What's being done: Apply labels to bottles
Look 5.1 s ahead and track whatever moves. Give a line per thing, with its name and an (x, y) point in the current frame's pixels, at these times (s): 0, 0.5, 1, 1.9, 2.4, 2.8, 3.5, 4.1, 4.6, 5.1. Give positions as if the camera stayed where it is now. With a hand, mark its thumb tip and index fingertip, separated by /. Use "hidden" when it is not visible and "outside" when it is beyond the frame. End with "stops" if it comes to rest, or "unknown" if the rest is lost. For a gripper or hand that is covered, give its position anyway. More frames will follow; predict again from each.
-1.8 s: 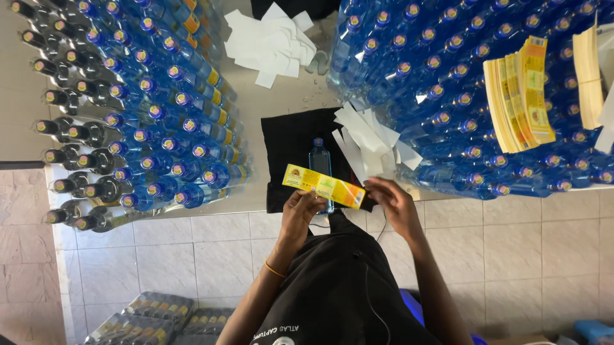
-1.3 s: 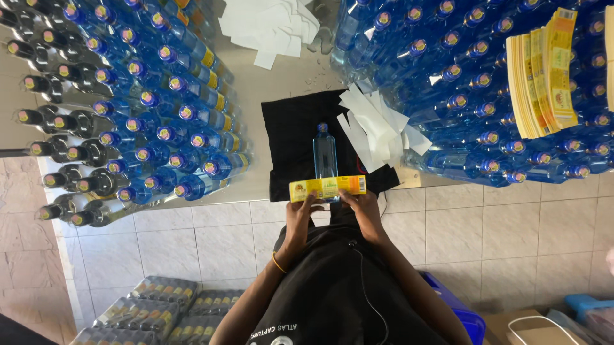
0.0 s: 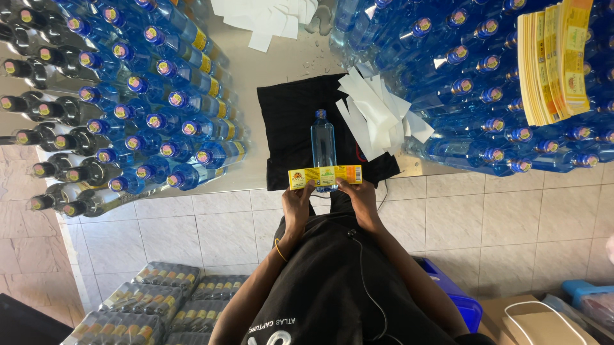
blue plastic bottle: (323, 149) (323, 149) (315, 171) (321, 157) (320, 141) (321, 135) (292, 127) (289, 119) (281, 111) (298, 117)
yellow label: (325, 176) (327, 173) (326, 212) (344, 189) (337, 200) (329, 197) (318, 172) (312, 164) (313, 170) (321, 161)
left hand: (315, 180)/(311, 186) (320, 179)/(315, 183) (273, 180)/(294, 139) (307, 135)/(305, 104) (309, 192)/(332, 149) (298, 207)/(292, 143) (318, 157)/(300, 118) (314, 144)/(280, 113) (307, 132)/(257, 103) (327, 143)/(294, 100)
right hand: (336, 181)/(342, 173) (323, 189)/(351, 169) (352, 216)/(339, 188) (345, 210)/(345, 160) (333, 227)/(332, 163) (341, 220)/(332, 160) (324, 168)/(335, 156) (330, 162)/(334, 163) (327, 169)/(331, 165) (336, 146)/(338, 145)

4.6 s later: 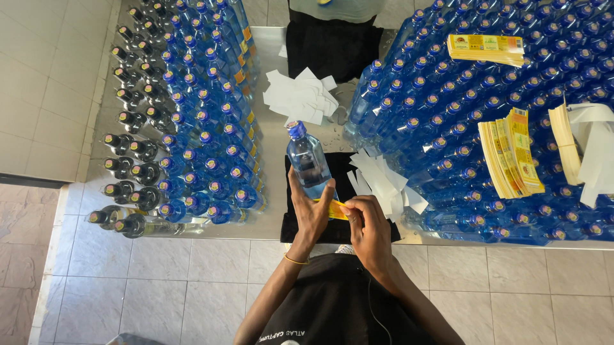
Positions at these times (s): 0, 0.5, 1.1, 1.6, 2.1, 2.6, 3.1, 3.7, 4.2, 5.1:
blue plastic bottle: (311, 166) (323, 171) (323, 170) (316, 166) (320, 164) (328, 169) (315, 174) (307, 188) (295, 190) (258, 132)
yellow label: (332, 209) (338, 204) (348, 199) (346, 203) (348, 197) (346, 199) (335, 202) (324, 216) hidden hidden
left hand: (330, 180)/(295, 157) (346, 187)/(321, 159) (347, 187)/(304, 157) (341, 187)/(305, 155) (333, 181)/(313, 158) (352, 190)/(335, 169) (339, 186)/(321, 169) (320, 209)/(319, 177) (286, 226)/(271, 197) (352, 212)/(356, 202)
right hand: (344, 206)/(347, 204) (351, 192)/(353, 193) (368, 190)/(369, 189) (365, 200)/(365, 197) (368, 188)/(371, 188) (363, 184)/(362, 186) (368, 207)/(372, 185) (318, 234)/(316, 204) (283, 209)/(293, 185) (476, 170)/(484, 164)

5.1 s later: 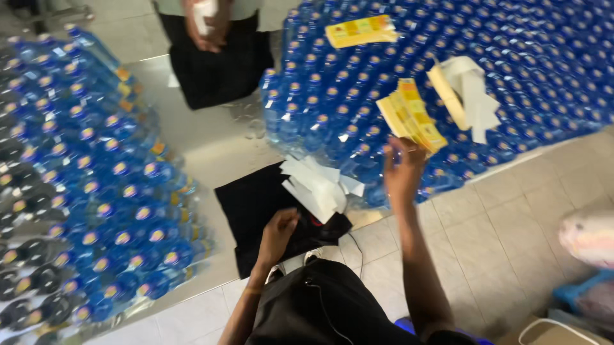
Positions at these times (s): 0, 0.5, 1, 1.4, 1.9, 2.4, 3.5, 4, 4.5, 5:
blue plastic bottle: hidden (348, 164) (285, 203) (289, 229) stops
yellow label: (417, 113) (421, 104) (359, 162) (305, 196) (276, 219) (270, 222) (322, 232) (302, 201) (319, 209) (331, 206)
left hand: (296, 222)/(297, 211) (366, 166)/(358, 147) (268, 186)/(246, 184) (287, 203)/(270, 199) (245, 213)/(248, 216) (268, 225)/(268, 223) (305, 218)/(305, 210) (276, 195)/(264, 185) (294, 202)/(289, 194) (331, 210)/(323, 192)
right hand: (387, 147)/(391, 140) (432, 131)/(441, 126) (387, 183)/(387, 173) (333, 207)/(329, 198) (310, 239)/(296, 231) (275, 234)/(266, 210) (312, 210)/(312, 208) (338, 231)/(332, 220) (334, 197)/(330, 194) (328, 203)/(324, 194)

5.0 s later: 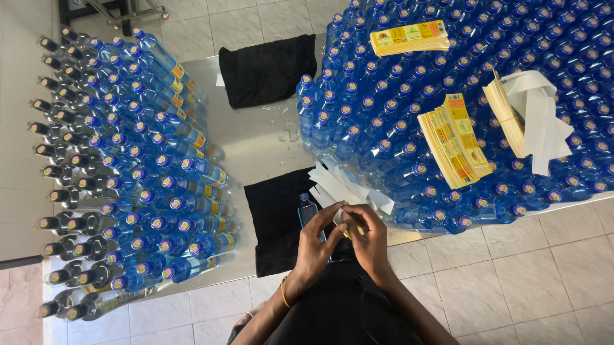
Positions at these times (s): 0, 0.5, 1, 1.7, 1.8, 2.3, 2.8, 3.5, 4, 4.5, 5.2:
blue plastic bottle: (311, 221) (311, 221) (311, 221) (311, 221) (311, 221) (311, 221) (311, 221) (311, 221) (311, 221) (311, 221) (279, 262)
yellow label: (345, 221) (357, 230) (367, 210) (427, 204) (394, 208) (307, 232) (320, 250) (316, 249) (315, 249) (316, 248) (308, 298)
white backing strip: hidden hidden (347, 209) (343, 196) (351, 190) hidden hidden hidden hidden hidden hidden
left hand: (347, 226)/(341, 205) (352, 213)/(353, 204) (337, 199)/(341, 196) (334, 175)/(316, 159) (338, 193)/(346, 200) (290, 229)/(291, 229) (307, 251)/(305, 252) (307, 249)/(304, 256) (306, 249)/(304, 255) (307, 247)/(304, 253) (233, 272)/(261, 202)
right hand: (346, 216)/(343, 207) (358, 215)/(353, 208) (378, 219)/(376, 210) (429, 224)/(423, 213) (390, 236)/(382, 226) (353, 228)/(349, 214) (325, 248)/(331, 245) (319, 246)/(329, 250) (318, 245)/(328, 250) (316, 252)/(327, 247) (324, 284)/(307, 260)

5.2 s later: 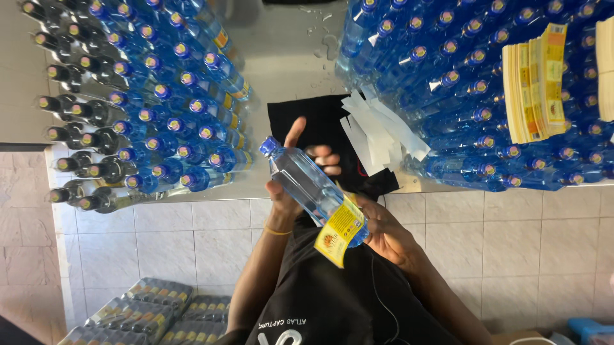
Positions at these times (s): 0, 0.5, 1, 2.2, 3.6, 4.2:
blue plastic bottle: (312, 190) (328, 156) (350, 162) (368, 126) hidden hidden
yellow label: (340, 230) (346, 188) (360, 198) (353, 183) hidden hidden
blue plastic bottle: hidden hidden hidden hidden (374, 67) (393, 73)
left hand: (266, 192)/(299, 121) (339, 140)/(322, 118) (323, 154)/(329, 103) (358, 188)/(332, 136) (361, 143)/(363, 133) (408, 80)/(403, 49)
right hand: (359, 219)/(338, 193) (346, 184)/(358, 140) (368, 199)/(349, 167) (373, 182)/(370, 135) (529, 115)/(548, 109) (557, 107)/(556, 102)

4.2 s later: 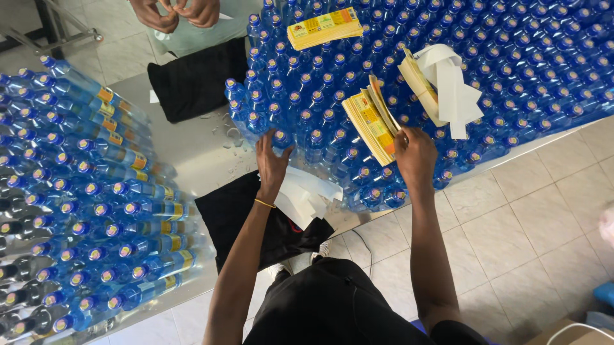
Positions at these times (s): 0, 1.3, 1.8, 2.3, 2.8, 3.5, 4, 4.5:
blue plastic bottle: (281, 146) (261, 230) stops
yellow label: (385, 107) (289, 190) (345, 129) (352, 123) (347, 123) (346, 130) (350, 134) (344, 132)
fanned stack of yellow labels: (369, 127) (369, 127) (378, 125) (374, 124) (370, 121) (364, 113) (368, 117) (363, 123)
left hand: (293, 147)/(276, 128) (277, 209)/(276, 191) (350, 129)/(361, 122) (361, 112)/(361, 119) (351, 115)/(360, 114) (349, 125)/(355, 126) (348, 129)/(355, 127) (342, 128)/(347, 128)
right hand: (400, 132)/(400, 129) (315, 211)/(313, 213) (393, 106)/(399, 105) (372, 116)/(386, 110) (375, 116)/(386, 109) (367, 122)/(372, 130) (364, 133)/(377, 113) (360, 141)/(370, 119)

